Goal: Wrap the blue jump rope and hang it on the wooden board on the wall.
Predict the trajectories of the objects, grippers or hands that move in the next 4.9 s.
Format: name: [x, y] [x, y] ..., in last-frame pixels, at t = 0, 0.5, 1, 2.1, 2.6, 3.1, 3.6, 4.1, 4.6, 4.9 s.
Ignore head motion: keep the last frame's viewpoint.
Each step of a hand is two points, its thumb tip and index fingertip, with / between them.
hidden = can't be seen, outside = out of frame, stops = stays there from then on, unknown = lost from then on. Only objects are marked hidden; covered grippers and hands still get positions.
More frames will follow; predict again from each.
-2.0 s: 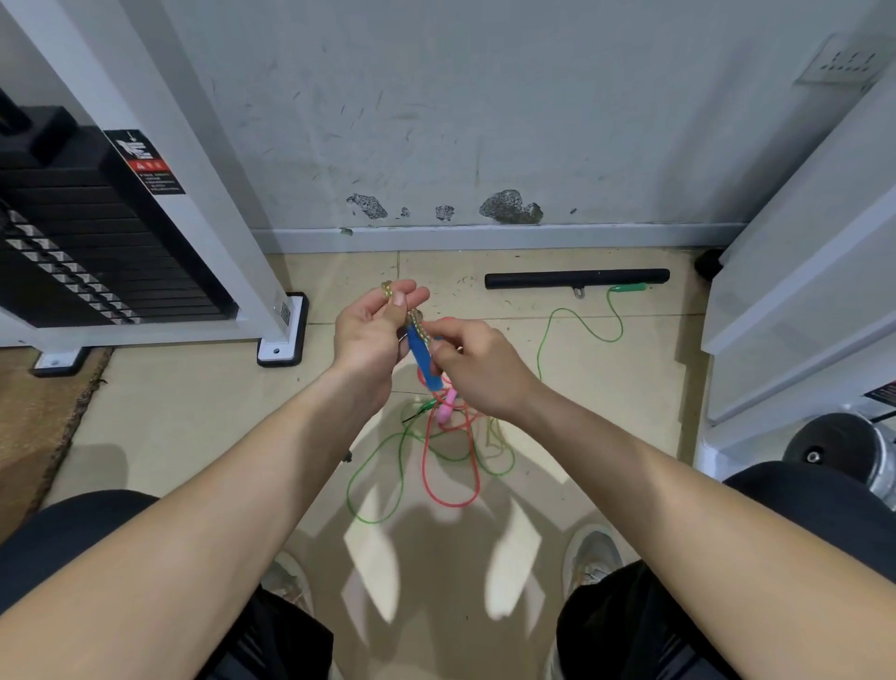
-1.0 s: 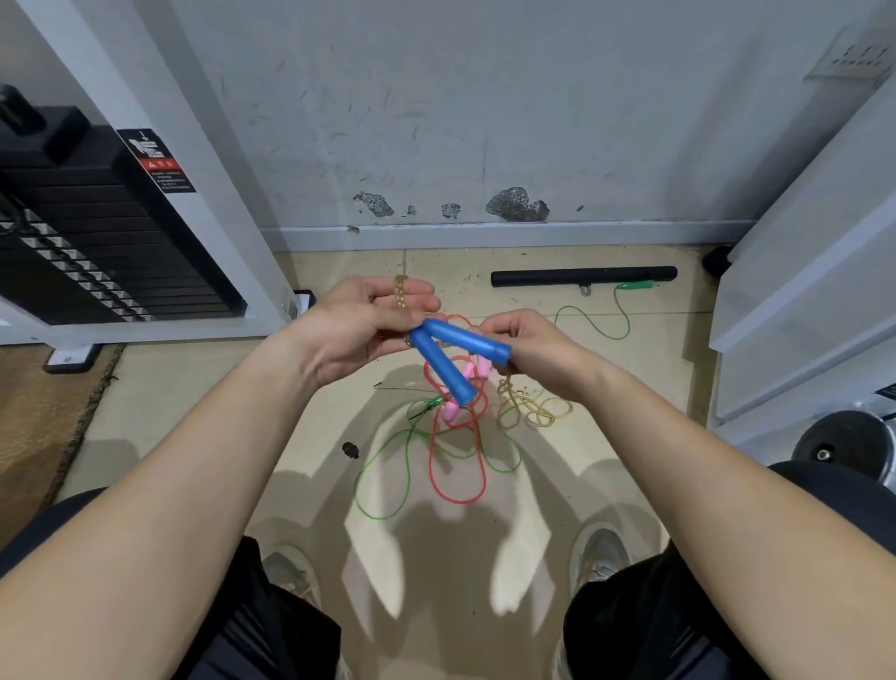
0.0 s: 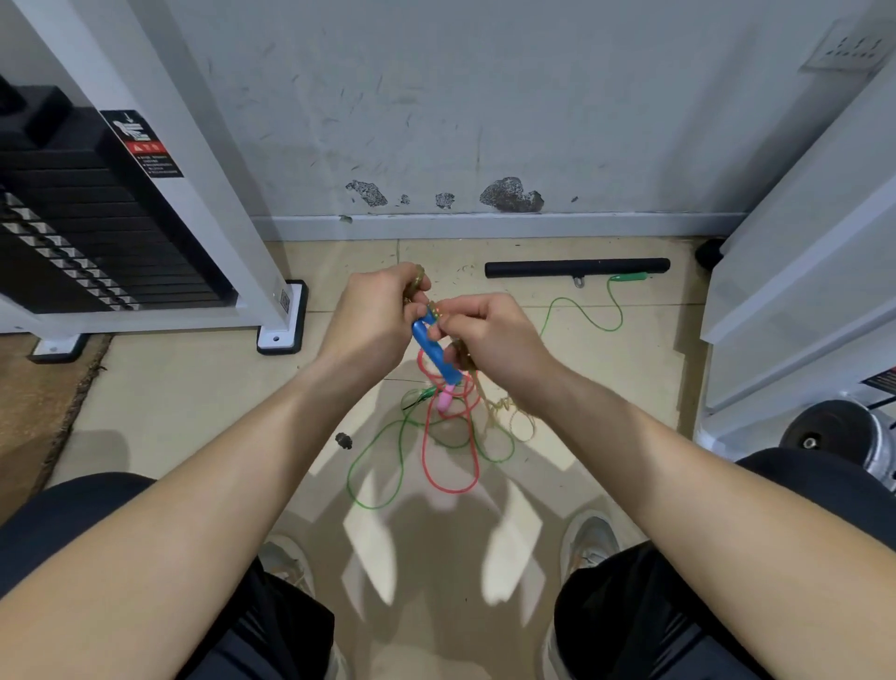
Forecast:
jump rope with blue handles: [433, 341] [426, 288] [433, 292] [441, 308] [434, 307] [434, 301] [438, 349] [437, 308] [424, 287] [450, 342]
left hand: [409, 304]/[423, 288] [391, 302]/[390, 287] [413, 289]/[406, 293] [421, 313]/[407, 301] [425, 298]/[422, 309] [413, 296]/[418, 294] [427, 327]/[412, 302] [424, 299]/[422, 307] [405, 277]/[398, 282] [432, 320]/[432, 310]
right hand: [447, 326]/[425, 326] [437, 327]/[417, 310] [436, 331]/[431, 324] [447, 335]/[428, 336] [436, 332]/[416, 313] [443, 337]/[443, 365] [457, 327]/[446, 346] [443, 332]/[422, 313] [433, 340]/[437, 354] [468, 350]/[471, 361]

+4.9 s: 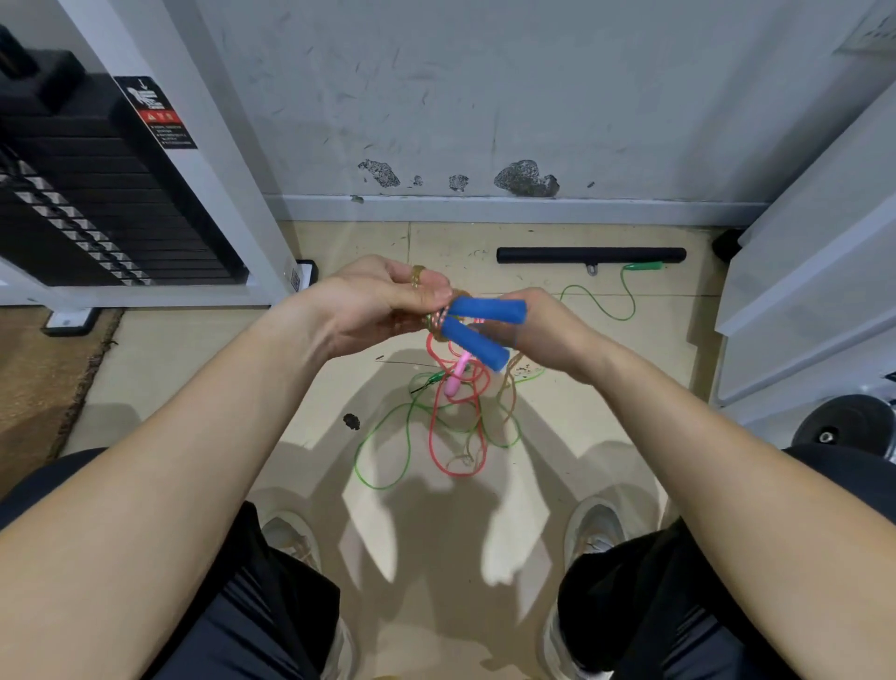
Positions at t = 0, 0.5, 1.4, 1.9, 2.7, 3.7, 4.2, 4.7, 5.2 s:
jump rope with blue handles: [466, 322] [451, 302] [440, 278] [464, 349] [457, 291] [455, 296] [463, 354] [464, 327] [457, 289]
left hand: [450, 299]/[450, 289] [442, 282]/[412, 266] [422, 259]/[414, 266] [456, 321]/[448, 296] [440, 272]/[423, 284] [453, 277]/[441, 283] [471, 360]/[467, 300] [466, 321]/[438, 283] [443, 290]/[413, 267]
right hand: [484, 331]/[487, 342] [471, 309]/[442, 292] [450, 330]/[448, 339] [482, 332]/[489, 339] [462, 305]/[437, 302] [461, 331]/[481, 365] [487, 326]/[493, 340] [486, 307]/[470, 293] [455, 317]/[447, 306]

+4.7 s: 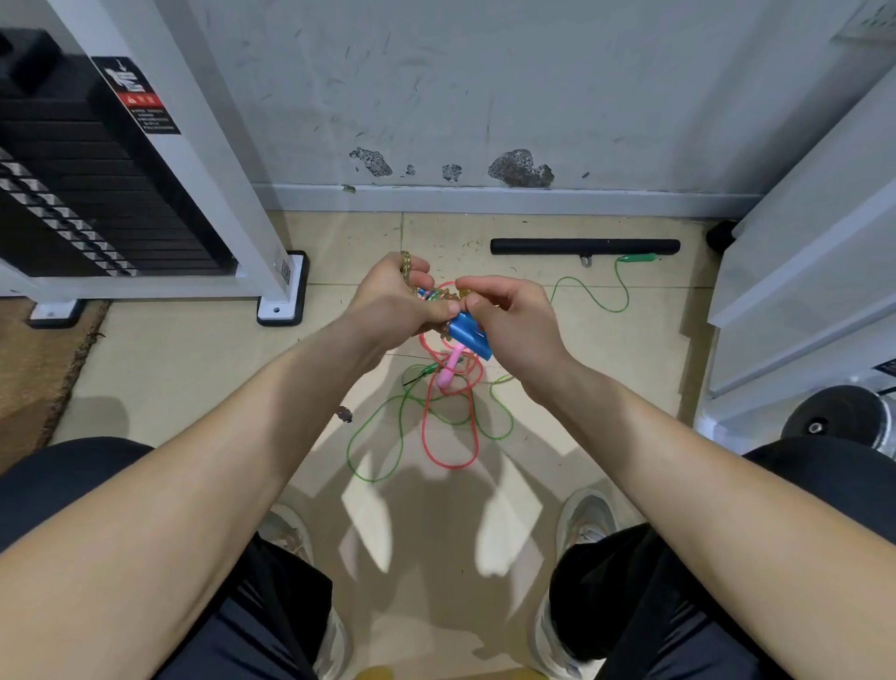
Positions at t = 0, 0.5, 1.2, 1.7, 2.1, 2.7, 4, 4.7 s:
jump rope with blue handles: [455, 318] [447, 279] [426, 254] [447, 317] [436, 280] [431, 287] [469, 336] [495, 324]
left hand: [457, 311]/[428, 274] [434, 281]/[403, 257] [417, 242]/[412, 243] [444, 313]/[431, 270] [432, 274]/[402, 231] [443, 286]/[393, 234] [496, 363]/[479, 300] [450, 267]/[481, 262]
right hand: [478, 297]/[461, 283] [446, 307]/[438, 296] [461, 305]/[447, 318] [477, 301]/[484, 322] [490, 289]/[474, 303] [486, 311]/[480, 340] [468, 288]/[473, 302] [531, 235]/[487, 257]

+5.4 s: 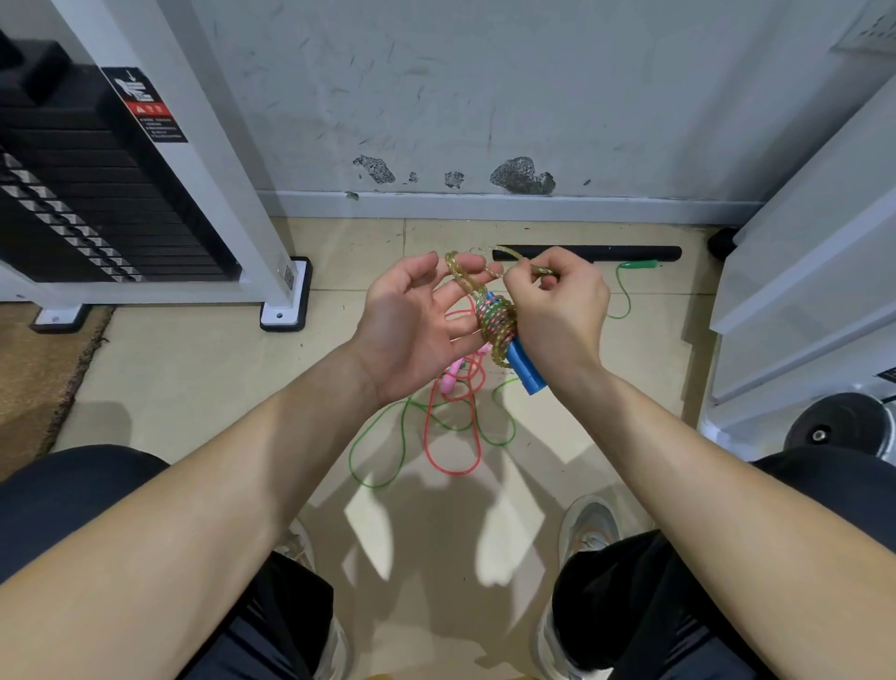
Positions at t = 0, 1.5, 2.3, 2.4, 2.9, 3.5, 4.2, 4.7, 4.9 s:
jump rope with blue handles: [501, 327] [488, 331] [477, 353] [474, 353] [469, 347] [445, 333] [437, 321] [446, 290] [449, 206]
left hand: [446, 263]/[486, 272] [455, 289]/[472, 273] [460, 299]/[450, 281] [457, 303]/[449, 269] [444, 264]/[454, 244] [459, 271]/[469, 246] [452, 259]/[455, 233] [418, 188]/[429, 196] [420, 107]/[434, 119]
right hand: [521, 263]/[526, 294] [486, 272]/[482, 278] [472, 283]/[466, 293] [465, 284]/[455, 272] [455, 289]/[444, 277] [456, 308]/[465, 329] [449, 310]/[440, 295] [450, 219]/[449, 221] [456, 142]/[455, 144]

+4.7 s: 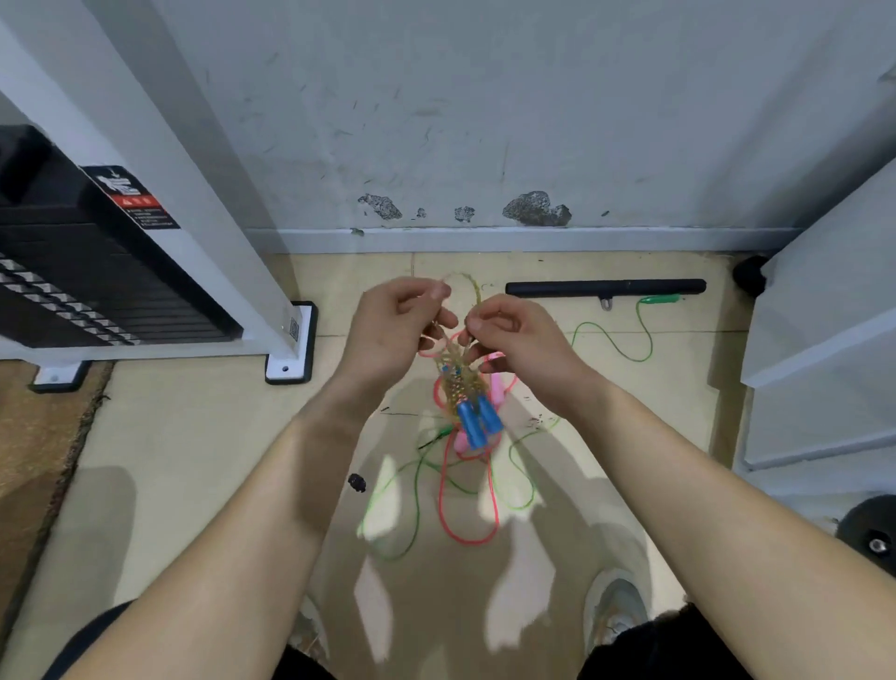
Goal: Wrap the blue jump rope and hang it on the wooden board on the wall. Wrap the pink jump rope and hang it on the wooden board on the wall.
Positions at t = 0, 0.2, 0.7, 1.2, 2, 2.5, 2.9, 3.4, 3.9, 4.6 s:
jump rope with blue handles: [466, 390] [469, 300] hidden hidden hidden hidden hidden hidden hidden hidden
left hand: [436, 292]/[448, 297] [437, 204]/[453, 217] unknown
right hand: [471, 322]/[470, 326] [477, 238]/[477, 241] unknown

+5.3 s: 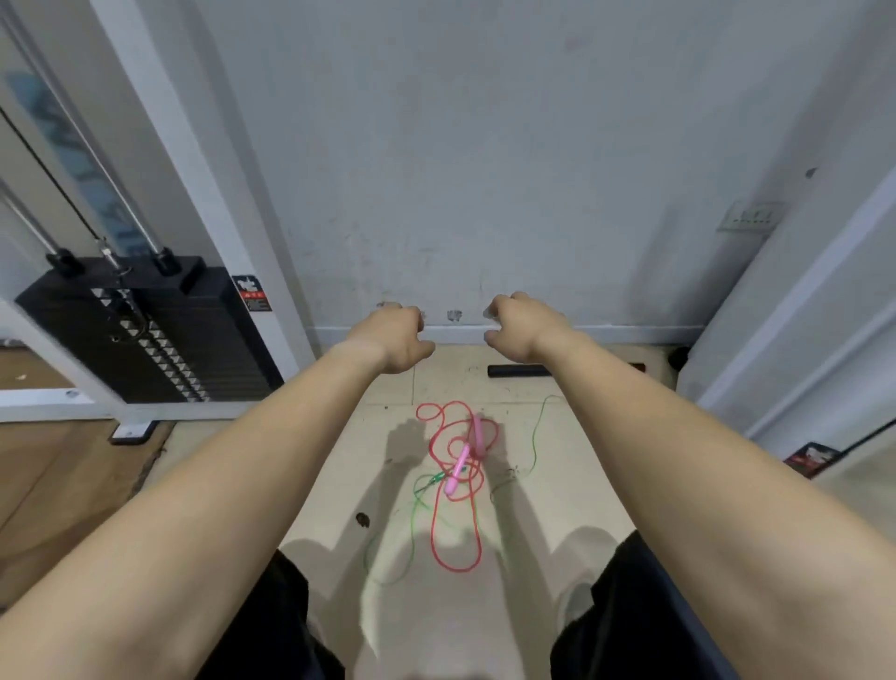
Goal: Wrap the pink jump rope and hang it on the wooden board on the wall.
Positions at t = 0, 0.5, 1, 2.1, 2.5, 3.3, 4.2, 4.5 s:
jump rope with pink handles: [459, 467] [459, 467] [459, 467] [464, 468] [473, 484] [470, 493] [464, 400] [458, 410]
left hand: [429, 342]/[417, 325] [422, 476]/[411, 462] [449, 471]/[443, 468] [391, 472]/[383, 484] [449, 530]/[437, 543] [431, 529]/[403, 532] [477, 398]/[476, 391] [475, 400]/[476, 389]
right hand: [490, 331]/[495, 313] [480, 470]/[480, 451] [479, 465]/[485, 458] [534, 401]/[532, 411] [499, 469]/[508, 465] [475, 459]/[470, 467] [477, 359]/[469, 376] [477, 355]/[451, 381]

